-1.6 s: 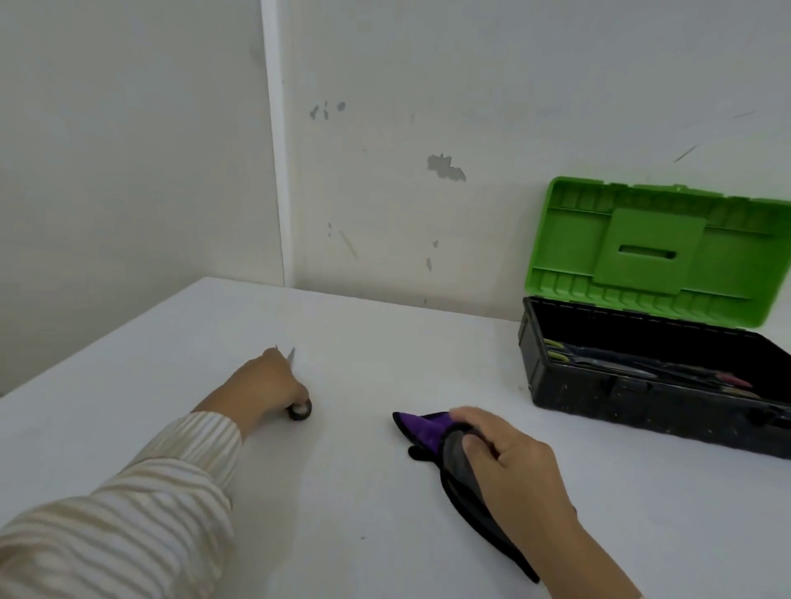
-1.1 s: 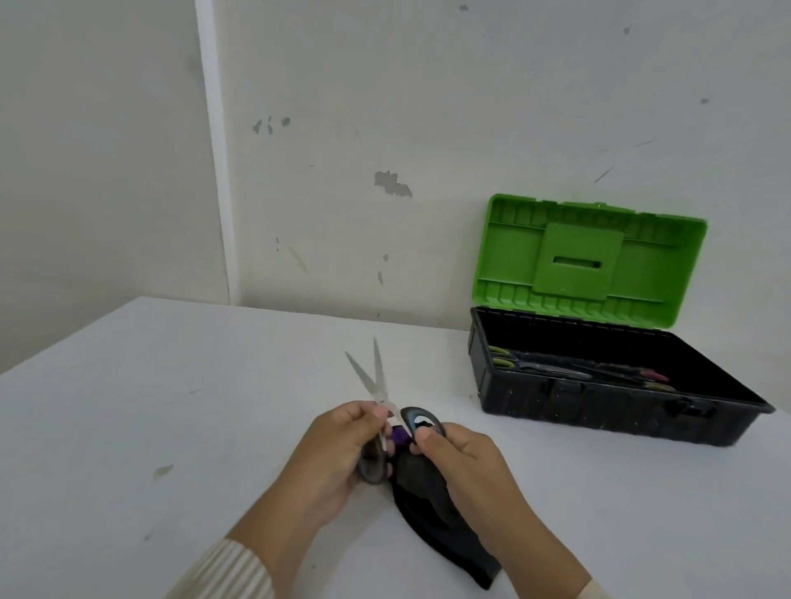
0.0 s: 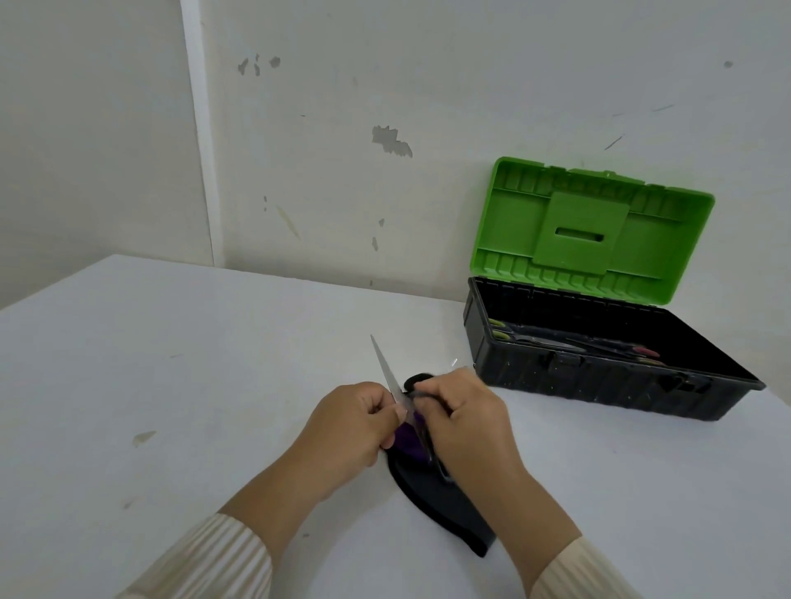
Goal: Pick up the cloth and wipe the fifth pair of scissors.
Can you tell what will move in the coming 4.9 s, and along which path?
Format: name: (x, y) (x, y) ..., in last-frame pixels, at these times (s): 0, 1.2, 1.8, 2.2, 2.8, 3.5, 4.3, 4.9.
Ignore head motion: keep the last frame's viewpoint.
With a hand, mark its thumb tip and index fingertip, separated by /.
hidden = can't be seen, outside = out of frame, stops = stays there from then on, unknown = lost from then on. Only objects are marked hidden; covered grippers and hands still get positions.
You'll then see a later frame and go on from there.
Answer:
scissors with gray-blue handles: (405, 403) (392, 396) (359, 373) (402, 404) (407, 406) (398, 408) (402, 404) (393, 389)
gray and purple cloth: (435, 482) (444, 486) (442, 475) (440, 489) (440, 487) (450, 467) (442, 487) (445, 469)
left hand: (399, 405)/(389, 431) (379, 395)/(380, 416) (366, 373)/(373, 389) (403, 407)/(402, 427) (403, 411)/(399, 429) (386, 421)/(389, 428) (393, 424)/(397, 427) (382, 393)/(387, 383)
right hand: (418, 395)/(407, 389) (409, 422)/(423, 453) (421, 403)/(413, 414) (411, 402)/(401, 393) (423, 396)/(411, 399) (463, 376)/(452, 367) (423, 396)/(411, 400) (439, 396)/(430, 413)

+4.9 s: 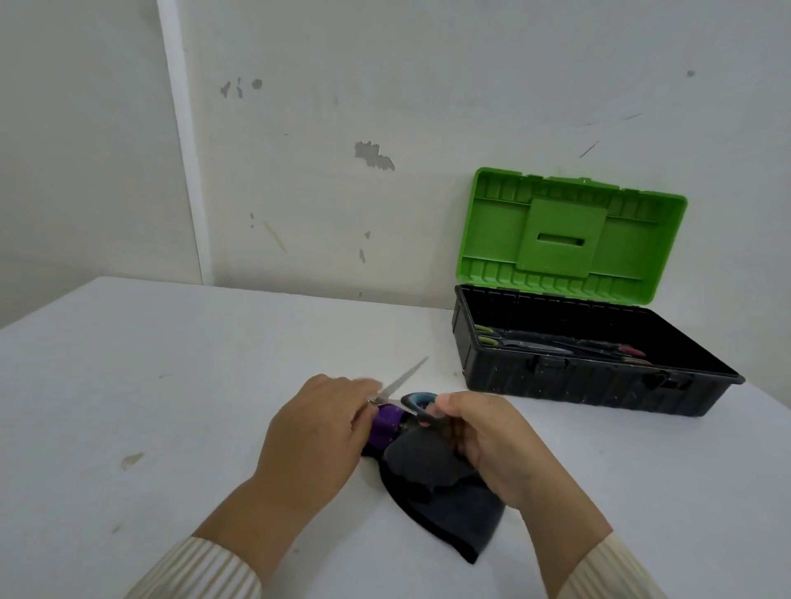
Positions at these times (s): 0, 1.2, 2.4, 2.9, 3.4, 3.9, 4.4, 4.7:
scissors with gray-blue handles: (379, 399) (390, 418) (384, 398) (395, 415) (398, 416) (402, 420) (399, 416) (327, 368)
gray and purple cloth: (433, 475) (424, 490) (435, 485) (440, 471) (434, 491) (448, 469) (446, 469) (427, 473)
left hand: (369, 403)/(374, 393) (389, 422)/(377, 441) (389, 408)/(399, 413) (387, 423)/(396, 435) (380, 439)/(397, 439) (381, 437)/(400, 437) (377, 430)/(395, 433) (329, 388)/(334, 380)
right hand: (424, 403)/(416, 421) (409, 400)/(401, 410) (408, 412)/(414, 436) (432, 401)/(420, 391) (408, 399)/(396, 404) (461, 376)/(450, 373) (449, 379)/(439, 374) (418, 432)/(403, 430)

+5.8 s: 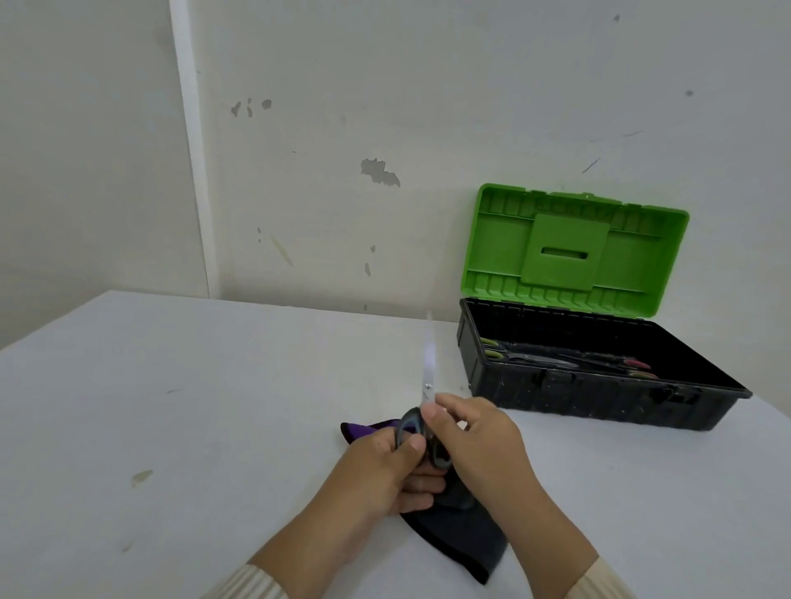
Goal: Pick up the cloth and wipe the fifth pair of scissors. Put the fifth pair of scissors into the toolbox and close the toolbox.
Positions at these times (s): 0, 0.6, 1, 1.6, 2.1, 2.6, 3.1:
scissors with gray-blue handles: (428, 396) (629, 410) (649, 326) hidden hidden (658, 347) (658, 347)
black toolbox with green lid: (581, 321) (581, 321) (581, 321) (581, 321) (581, 321) (581, 321) (572, 305)
left hand: (421, 435)/(439, 447) (585, 501)/(564, 457) (586, 459)/(548, 417) (579, 452)/(546, 413) (560, 373)/(551, 350) (525, 232)/(515, 191) (535, 192)/(522, 191)
right hand: (429, 403)/(424, 408) (611, 400)/(605, 416) (647, 331)/(654, 334) (634, 362)/(640, 373) (587, 367)/(576, 362) (576, 228)/(589, 200) (594, 213)/(599, 190)

